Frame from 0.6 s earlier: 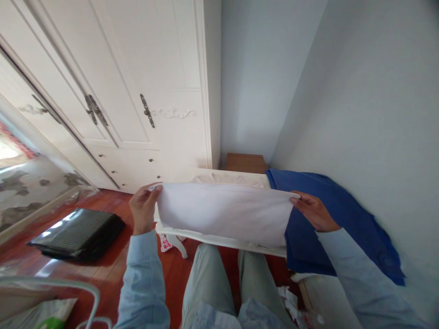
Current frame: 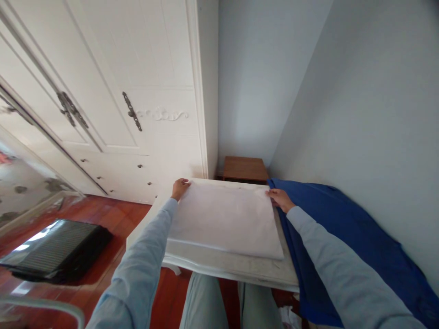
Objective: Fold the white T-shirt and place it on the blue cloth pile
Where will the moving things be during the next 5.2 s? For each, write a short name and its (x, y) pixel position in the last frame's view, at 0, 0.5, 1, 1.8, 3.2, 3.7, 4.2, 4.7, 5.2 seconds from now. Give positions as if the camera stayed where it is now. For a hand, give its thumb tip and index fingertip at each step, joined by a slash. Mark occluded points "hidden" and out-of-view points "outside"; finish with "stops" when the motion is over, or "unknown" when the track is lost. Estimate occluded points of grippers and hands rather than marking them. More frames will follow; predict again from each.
left hand: (190, 183)/(189, 182) (189, 180)/(187, 179) (209, 198)/(206, 190) (208, 198)/(203, 190) (202, 190)/(199, 183) (216, 219)/(217, 205) (188, 231)/(188, 215) (185, 231)/(187, 216) (172, 228)/(171, 219)
right hand: (263, 191)/(267, 194) (266, 189)/(267, 187) (214, 202)/(216, 193) (250, 197)/(252, 189) (250, 198)/(252, 189) (235, 202)/(238, 191) (236, 239)/(235, 222) (253, 242)/(252, 225) (263, 244)/(259, 224)

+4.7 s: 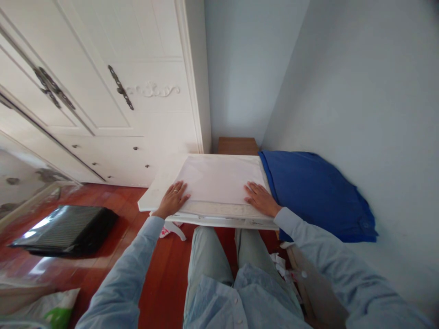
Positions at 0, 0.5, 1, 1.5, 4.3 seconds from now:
white T-shirt: (220, 179) (220, 179) (220, 179) (223, 182) (210, 180)
left hand: (187, 195)/(187, 185) (176, 192)/(173, 187) (163, 196)/(165, 194) (173, 189)/(173, 190) (166, 182)/(161, 178)
right hand: (245, 199)/(244, 187) (252, 198)/(249, 185) (245, 224)/(237, 212) (225, 231)/(218, 221) (236, 155)/(232, 154)

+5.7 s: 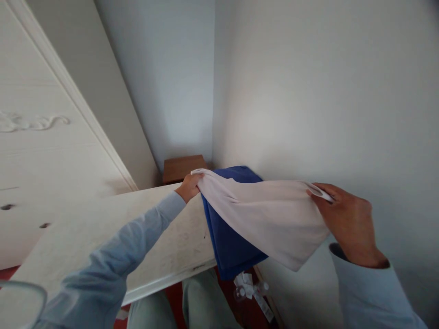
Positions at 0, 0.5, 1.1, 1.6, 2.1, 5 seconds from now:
white T-shirt: (269, 212) (262, 196) (249, 198) (250, 200) (251, 208) (244, 219)
left hand: (206, 175)/(204, 170) (216, 150)/(216, 151) (209, 173)/(206, 172) (252, 229)/(253, 230) (237, 232)/(238, 229) unknown
right hand: (314, 189)/(305, 185) (299, 186)/(296, 184) (287, 210)/(290, 212) (284, 212)/(286, 211) (285, 216)/(287, 212) (244, 168)/(246, 167)

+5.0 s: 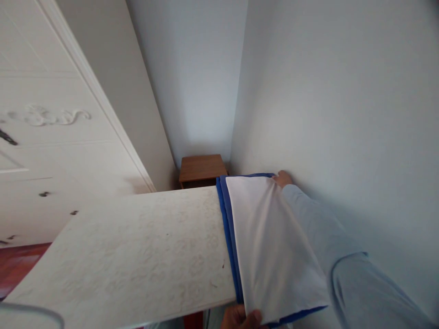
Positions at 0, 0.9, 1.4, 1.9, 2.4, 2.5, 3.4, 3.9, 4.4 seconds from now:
right hand: (272, 175)/(274, 175) (235, 184)/(233, 176) (264, 196)/(263, 184) (279, 207)/(278, 198) (260, 186)/(259, 181) (261, 185)/(260, 182) (241, 202)/(239, 194) (292, 254)/(288, 233) (303, 298)/(298, 267)

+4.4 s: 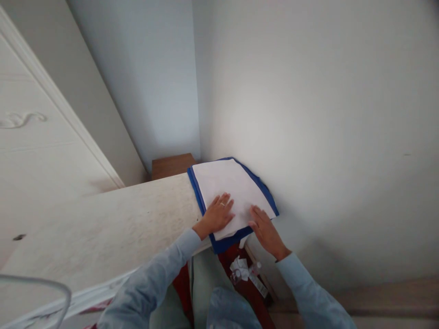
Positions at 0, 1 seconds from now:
left hand: (231, 214)/(231, 200) (216, 286)/(219, 283)
right hand: (249, 224)/(246, 209) (217, 278)/(215, 280)

